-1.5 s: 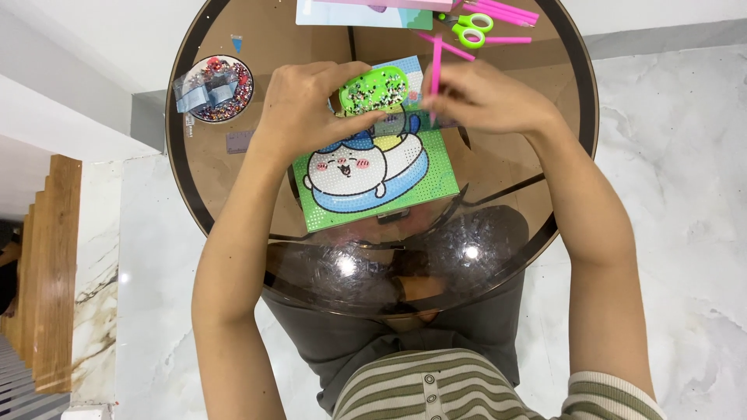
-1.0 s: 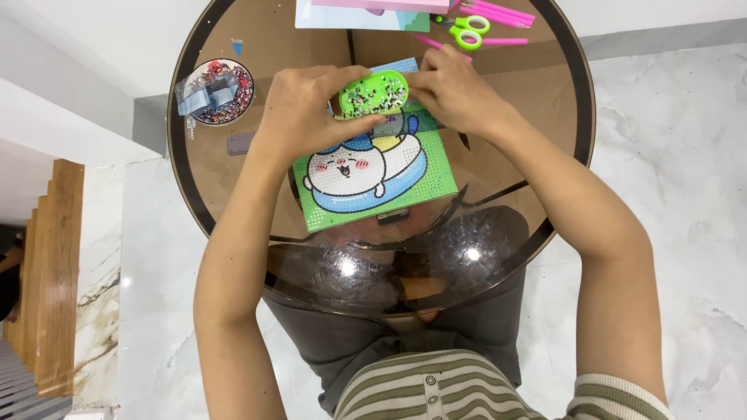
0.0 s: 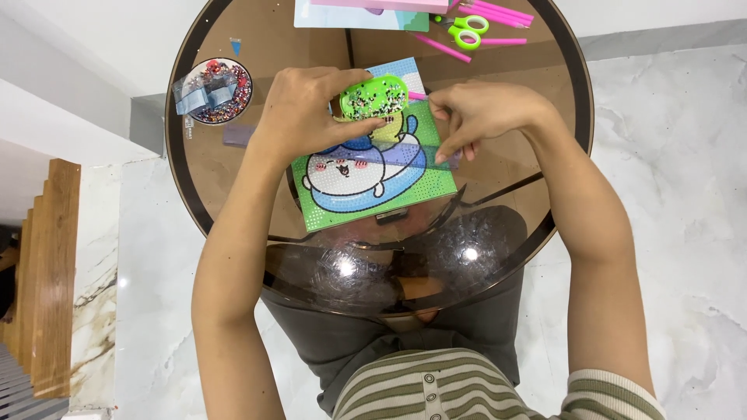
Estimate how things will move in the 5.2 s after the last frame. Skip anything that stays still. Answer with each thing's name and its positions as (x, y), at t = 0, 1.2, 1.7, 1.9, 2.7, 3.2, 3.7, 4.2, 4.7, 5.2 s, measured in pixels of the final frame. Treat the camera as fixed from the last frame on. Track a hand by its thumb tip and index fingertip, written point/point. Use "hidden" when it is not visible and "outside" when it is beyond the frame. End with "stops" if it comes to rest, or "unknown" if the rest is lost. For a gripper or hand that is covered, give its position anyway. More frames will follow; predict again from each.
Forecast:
green bead tray: (372, 98) (378, 103) (381, 107) (387, 114) (393, 122) (394, 124) (393, 123) (381, 107) (373, 97) (373, 98)
pink applicator pen: (414, 96) hidden (461, 8) (477, 28) (436, 84) (431, 91) (435, 84) (489, 101) (459, 140) (455, 144)
translucent purple ruler: (341, 147) (344, 128) stops
left hand: (382, 122)/(367, 75) (388, 127)/(374, 81) (390, 128)/(380, 86) (394, 134)/(386, 90) (402, 147)/(394, 101) (403, 149)/(395, 101) (402, 149)/(394, 101) (390, 131)/(378, 85) (382, 121)/(367, 74) (383, 123)/(367, 74)
right hand: (435, 165)/(457, 126) (412, 91)/(407, 82) (457, 14)/(461, 25) (443, 42)/(444, 36) (411, 104)/(411, 111) (409, 107)/(409, 113) (411, 103)/(411, 112) (459, 125)/(452, 135) (445, 161)/(442, 167) (442, 163)/(442, 170)

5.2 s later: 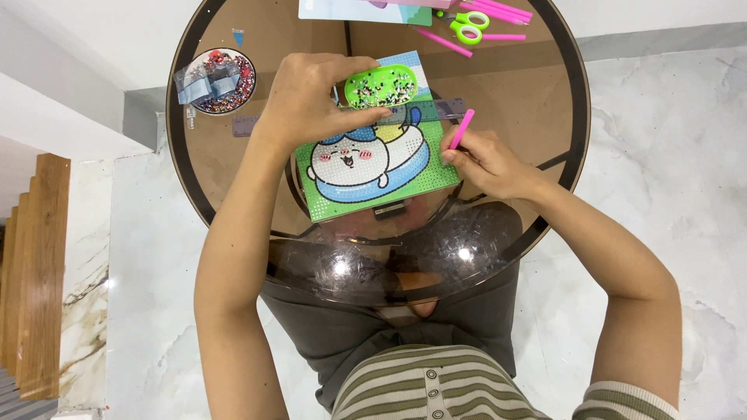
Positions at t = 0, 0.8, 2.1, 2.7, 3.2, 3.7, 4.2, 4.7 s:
pink applicator pen: (459, 134) hidden (416, 85) (416, 85) (416, 77) (443, 23) (462, 29) (446, 32)
translucent purple ruler: (349, 118) (349, 118) (362, 141) (356, 120) stops
right hand: (446, 153)/(445, 161) (415, 71)/(388, 74) (447, 169)/(459, 134) (429, 79)/(436, 67) (432, 86)/(425, 86) (447, 40)/(439, 36) (433, 54)/(445, 41) (418, 59)/(432, 39)

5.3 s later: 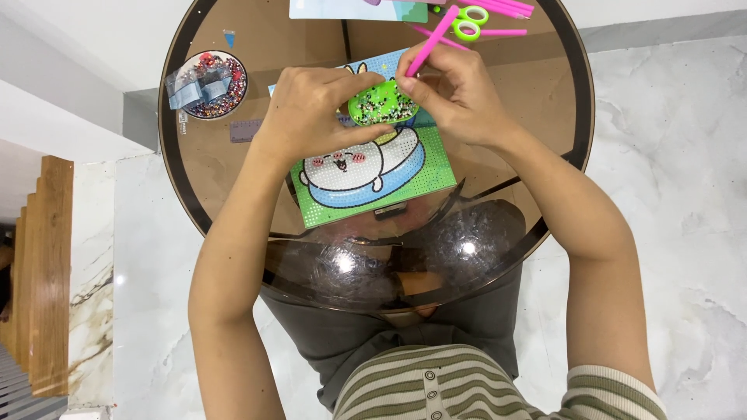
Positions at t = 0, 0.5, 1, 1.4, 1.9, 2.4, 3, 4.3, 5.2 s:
green bead tray: (383, 104) (385, 105) (385, 106) (384, 106) (383, 105) (370, 94) (369, 93) stops
pink applicator pen: (428, 47) (430, 49) (421, 61) (423, 59) (432, 51) (431, 95) (431, 96) (399, 46) (409, 92)
left hand: (393, 126)/(377, 81) (395, 128)/(379, 83) (396, 131)/(380, 86) (395, 129)/(381, 85) (391, 128)/(377, 83) (381, 119)/(364, 72) (379, 117)/(362, 68) stops
right hand: (400, 80)/(397, 81) (401, 80)/(398, 83) (396, 88)/(397, 90) (397, 86)/(398, 90) (404, 87)/(404, 93) (424, 127)/(425, 131) (426, 126)/(429, 130) (413, 66)/(423, 77) (435, 115)/(455, 100)

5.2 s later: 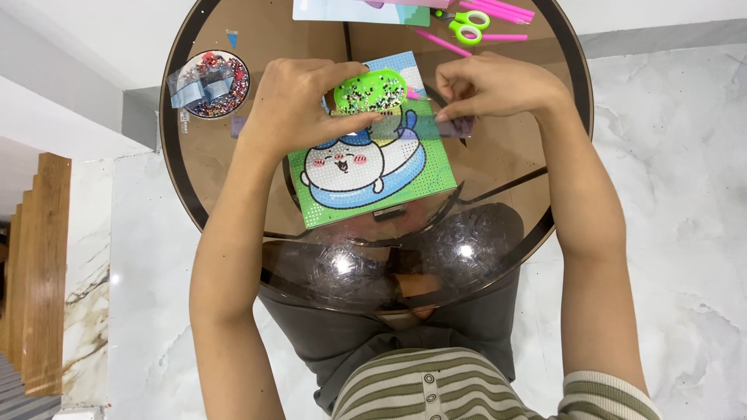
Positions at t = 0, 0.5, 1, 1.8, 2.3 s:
pink applicator pen: (413, 94) (413, 94) (413, 94) (431, 52) (446, 18)
right hand: (437, 118)/(457, 104) (441, 130)/(458, 98) (425, 77)/(430, 58) (415, 87)/(415, 84) (443, 20)/(443, 30)

